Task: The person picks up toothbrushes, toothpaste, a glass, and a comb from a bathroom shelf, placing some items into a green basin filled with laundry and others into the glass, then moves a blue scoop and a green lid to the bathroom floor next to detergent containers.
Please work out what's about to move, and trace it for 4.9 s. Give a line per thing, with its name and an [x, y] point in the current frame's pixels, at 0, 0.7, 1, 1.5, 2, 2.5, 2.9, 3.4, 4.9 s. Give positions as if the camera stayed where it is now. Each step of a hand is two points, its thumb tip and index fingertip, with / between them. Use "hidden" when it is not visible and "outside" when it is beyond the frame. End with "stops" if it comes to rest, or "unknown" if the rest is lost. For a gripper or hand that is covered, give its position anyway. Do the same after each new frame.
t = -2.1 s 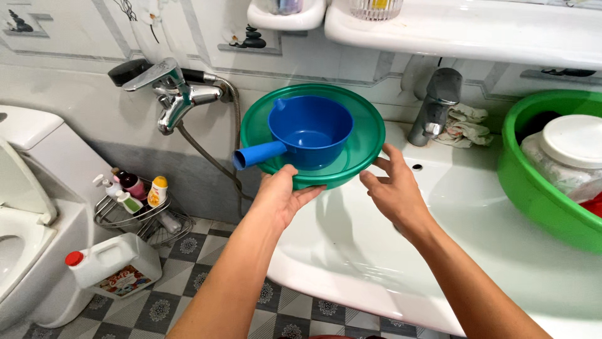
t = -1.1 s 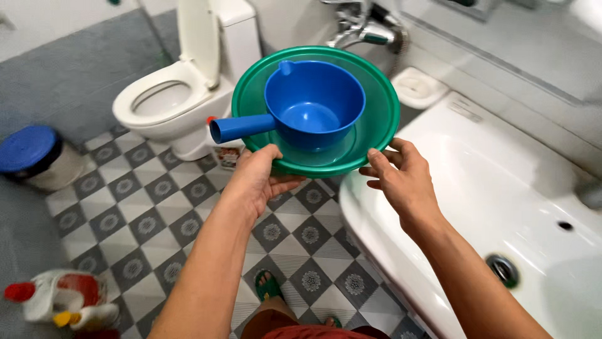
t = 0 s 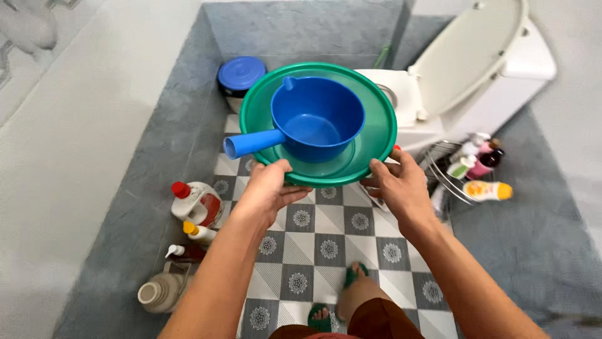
green basin with blue scoop: [318, 124] [268, 80] [249, 78] [226, 98] [233, 120] [236, 128] [237, 132] [240, 134] [230, 145]
white rectangular jug with red cap: [378, 196] [378, 196] [378, 196] [378, 196] [378, 196] [378, 196] [378, 196] [378, 196] [380, 171]
left hand: [288, 166]/[297, 164] [263, 138]/[266, 136] [249, 134]/[257, 134] [234, 141]/[235, 139] [241, 150]/[241, 149] [243, 155]/[243, 154] [244, 156]/[243, 154] [245, 159]/[245, 157] [364, 160]/[356, 143]
right hand: [374, 161]/[382, 151] [321, 116]/[327, 110] [298, 112]/[303, 104] [266, 128]/[275, 120] [255, 138]/[262, 131] [254, 147]/[261, 142] [252, 148]/[258, 143] [261, 153]/[269, 150] [366, 158]/[374, 146]

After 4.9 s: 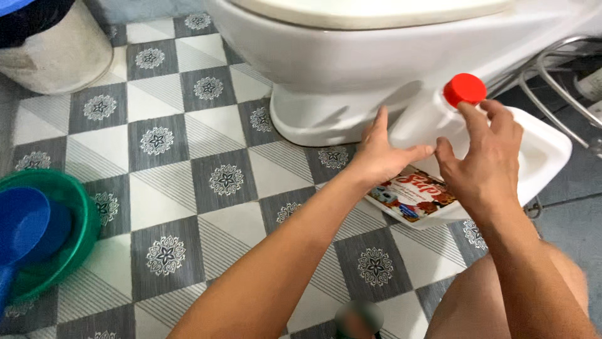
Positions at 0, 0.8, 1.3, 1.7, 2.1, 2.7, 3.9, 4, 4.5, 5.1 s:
white rectangular jug with red cap: [456, 160] [439, 159] [438, 157] [398, 142] [284, 137] [126, 229] [72, 269] [70, 272] [81, 254] [47, 235]
left hand: [431, 150]/[379, 107] [414, 151]/[383, 107] [408, 148]/[377, 107] [360, 150]/[317, 108] [222, 188]/[151, 167] [61, 320]/outside outside outside outside outside
right hand: [442, 145]/[461, 107] [472, 128]/[475, 105] [474, 123]/[472, 100] [429, 105]/[416, 78] [264, 108]/[232, 86] [14, 237]/outside outside outside outside outside/[21, 274]

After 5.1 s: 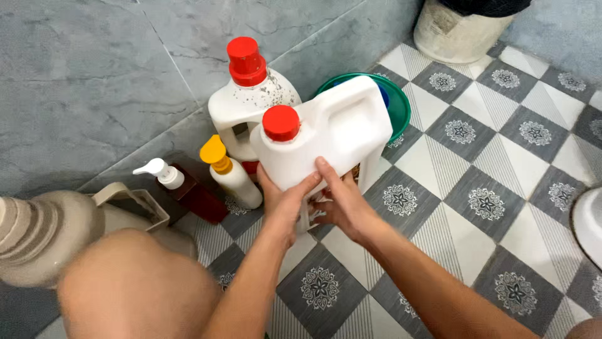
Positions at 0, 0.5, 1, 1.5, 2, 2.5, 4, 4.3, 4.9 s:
white rectangular jug with red cap: [325, 143] [318, 131] [325, 121] [334, 113] [339, 104] [342, 97] [323, 79] [341, 208] [341, 208]
left hand: [318, 175]/[269, 156] [333, 167]/[268, 165] [352, 158]/[289, 158] [358, 147]/[303, 148] [362, 138]/[312, 138] [359, 133]/[309, 128] [330, 123]/[299, 119] [329, 129]/[301, 127] [485, 255]/[415, 228]
right hand: [323, 160]/[330, 161] [331, 141]/[339, 145] [345, 132]/[346, 135] [344, 129]/[356, 129] [352, 126]/[359, 123] [350, 122]/[359, 120] [332, 104]/[339, 97] [336, 120]/[342, 119] [551, 271]/[516, 242]

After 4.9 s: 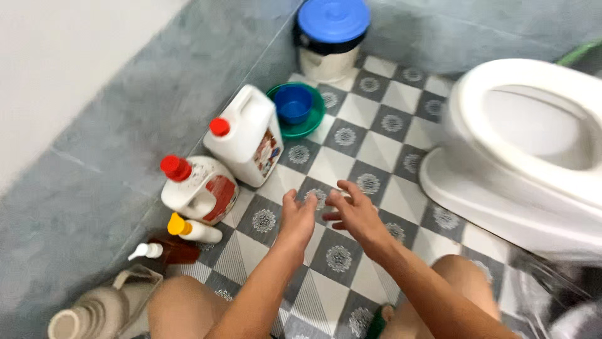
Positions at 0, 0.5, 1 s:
left hand: [313, 194]/[293, 190] [526, 300]/[468, 257] outside
right hand: [334, 192]/[338, 183] [570, 333]/[546, 294] outside

